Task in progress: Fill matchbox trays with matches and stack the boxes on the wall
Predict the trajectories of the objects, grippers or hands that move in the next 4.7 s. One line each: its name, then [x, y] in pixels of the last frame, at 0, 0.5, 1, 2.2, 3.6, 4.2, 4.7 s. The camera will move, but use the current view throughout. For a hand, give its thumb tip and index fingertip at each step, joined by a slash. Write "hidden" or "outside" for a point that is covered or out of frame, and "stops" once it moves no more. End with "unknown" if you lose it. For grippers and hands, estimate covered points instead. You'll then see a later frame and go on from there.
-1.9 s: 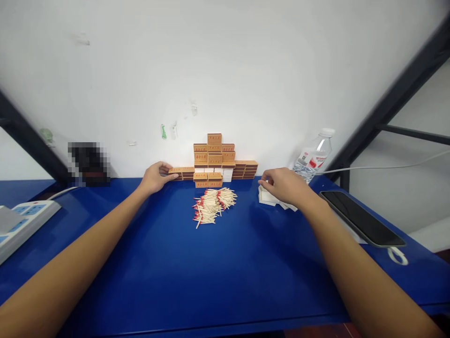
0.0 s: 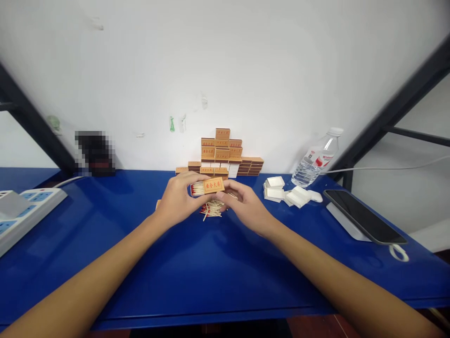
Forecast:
orange matchbox sleeve: [214, 186] [240, 171] [247, 155] stops
white matchbox tray: [198, 189] [204, 185] [195, 187] [192, 203] [192, 203] [192, 203] [190, 192]
orange matchbox sleeve: [158, 204] hidden hidden [173, 187] [258, 156] stops
left hand: [216, 193]/[212, 180] [209, 193]/[206, 181] [198, 196]/[196, 184] [176, 198]/[171, 191] [169, 191]/[164, 186] [186, 215]/[189, 193] [189, 201]/[188, 194]
right hand: [220, 189]/[217, 189] [246, 167]/[249, 175] [252, 152]/[255, 158] [244, 165]/[247, 177] [261, 153]/[266, 161] [265, 154]/[265, 159] [231, 173]/[234, 181]

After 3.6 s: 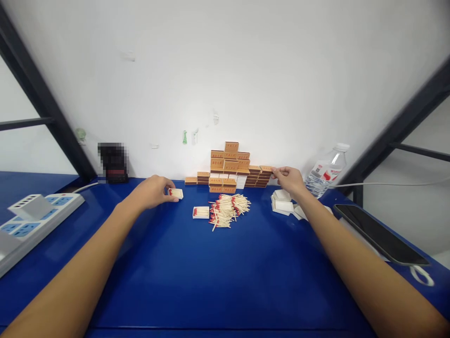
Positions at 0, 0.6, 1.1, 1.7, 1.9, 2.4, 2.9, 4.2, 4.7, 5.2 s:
white matchbox tray: [201, 212] [201, 212] [200, 202] [228, 207] [233, 206] [241, 200] [240, 194] [243, 193] [286, 196] [288, 196]
white matchbox tray: [176, 193] hidden hidden [179, 204] [179, 204] [179, 204] [179, 204] [179, 201] [180, 204] [204, 206]
left hand: [179, 199]/[174, 194] [196, 224]/[198, 203] [200, 210]/[198, 203] [229, 216]/[227, 205] [228, 217]/[227, 199] [195, 189]/[191, 184] [189, 190]/[183, 190] [164, 201]/[182, 194] [177, 208]/[184, 201] [207, 211]/[209, 205]
right hand: [269, 165]/[273, 173] [273, 167]/[273, 172] [241, 184]/[243, 192] [234, 201]/[236, 212] [237, 200]/[239, 208] [244, 198]/[245, 201] [244, 196]/[245, 198] [248, 190]/[247, 190] [285, 187]/[285, 187] [243, 194]/[245, 202]

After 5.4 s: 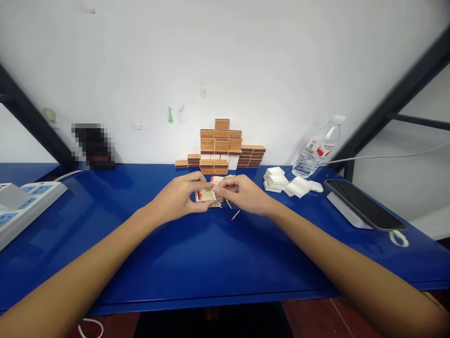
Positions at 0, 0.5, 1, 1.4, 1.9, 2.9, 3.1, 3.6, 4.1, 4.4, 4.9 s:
white matchbox tray: [205, 195] [228, 177] [231, 173] [229, 172] [229, 169] [272, 170] [278, 170] stops
left hand: [212, 200]/[217, 191] [213, 193]/[213, 174] [203, 182]/[203, 172] [201, 180]/[201, 172] [199, 179]/[199, 171] [196, 180]/[196, 175] stops
right hand: [211, 190]/[217, 199] [230, 171]/[232, 178] [233, 172]/[235, 175] [234, 175]/[234, 174] [233, 170]/[234, 170] [258, 184]/[259, 184] [237, 215]/[237, 213] [231, 202]/[232, 206] [235, 197]/[236, 201] [244, 193]/[246, 198] [242, 200]/[239, 195]

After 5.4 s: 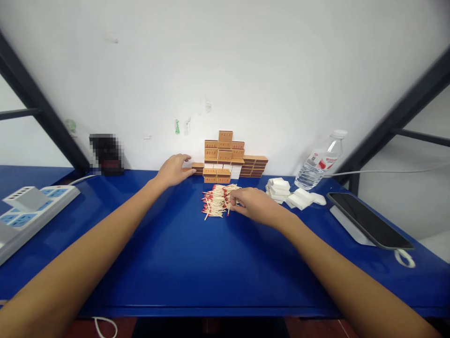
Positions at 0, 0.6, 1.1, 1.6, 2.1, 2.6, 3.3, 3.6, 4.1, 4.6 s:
orange matchbox sleeve: [198, 165] [198, 166] [180, 194] [210, 187] [215, 189] [213, 189] [210, 189] [207, 190] [207, 195] [213, 187]
orange matchbox sleeve: [198, 170] [198, 171] [181, 199] hidden hidden hidden hidden hidden hidden hidden
left hand: [194, 170]/[192, 161] [199, 174]/[195, 169] [181, 202]/[179, 194] [220, 195]/[218, 181] [215, 197]/[213, 184] [215, 196]/[213, 182] [219, 197]/[212, 183] [219, 199]/[212, 184] [220, 201]/[216, 187] [216, 195]/[213, 181]
right hand: [233, 207]/[235, 207] [232, 203]/[237, 203] [236, 196]/[240, 200] [218, 189]/[223, 189] [221, 188]/[229, 184] [222, 184]/[225, 190] [234, 173]/[234, 181] [230, 176]/[229, 184] [221, 186]/[223, 188] [231, 178]/[242, 175]

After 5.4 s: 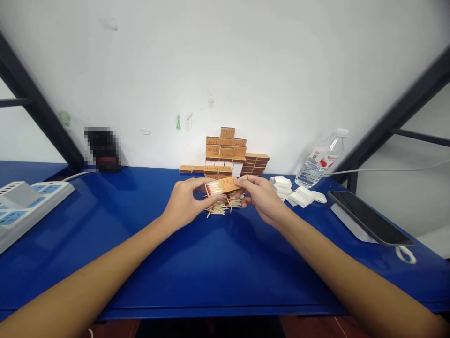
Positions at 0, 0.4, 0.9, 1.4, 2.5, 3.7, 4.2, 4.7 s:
orange matchbox sleeve: [229, 184] [274, 157] [279, 154] [252, 152] stops
white matchbox tray: [214, 189] [212, 186] [215, 189] [211, 187] [222, 186] [232, 170] [251, 161] [285, 178]
orange matchbox sleeve: hidden hidden [172, 193] [172, 193] hidden [182, 194] [192, 183] [214, 186]
left hand: [221, 196]/[216, 183] [219, 193]/[213, 180] [222, 199]/[215, 181] [220, 196]/[213, 179] [207, 196]/[200, 170] [179, 199]/[179, 196] [191, 189]/[191, 183] [212, 196]/[212, 180]
right hand: [230, 182]/[235, 188] [275, 154]/[282, 159] [283, 150]/[287, 158] [257, 149]/[259, 157] [225, 178]/[227, 187] [239, 173]/[237, 173] [261, 159]/[261, 161] [284, 169]/[293, 174]

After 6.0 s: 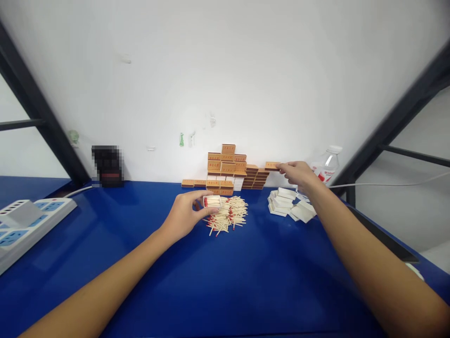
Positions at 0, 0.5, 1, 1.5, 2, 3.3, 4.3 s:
orange matchbox sleeve: [273, 165] [263, 168] stops
white matchbox tray: [212, 201] [216, 203] [225, 213] [234, 194] [228, 195] [269, 182] [268, 215]
left hand: [218, 209]/[213, 194] [220, 211]/[218, 195] [228, 224]/[224, 194] [215, 199]/[211, 189] [205, 191]/[203, 189] [217, 210]/[218, 208] [195, 187]/[191, 179]
right hand: [272, 166]/[278, 172] [261, 167]/[266, 176] [227, 202]/[229, 216] [236, 187]/[240, 198] [232, 194]/[233, 197] [273, 178]/[277, 186] [270, 225]/[269, 216]

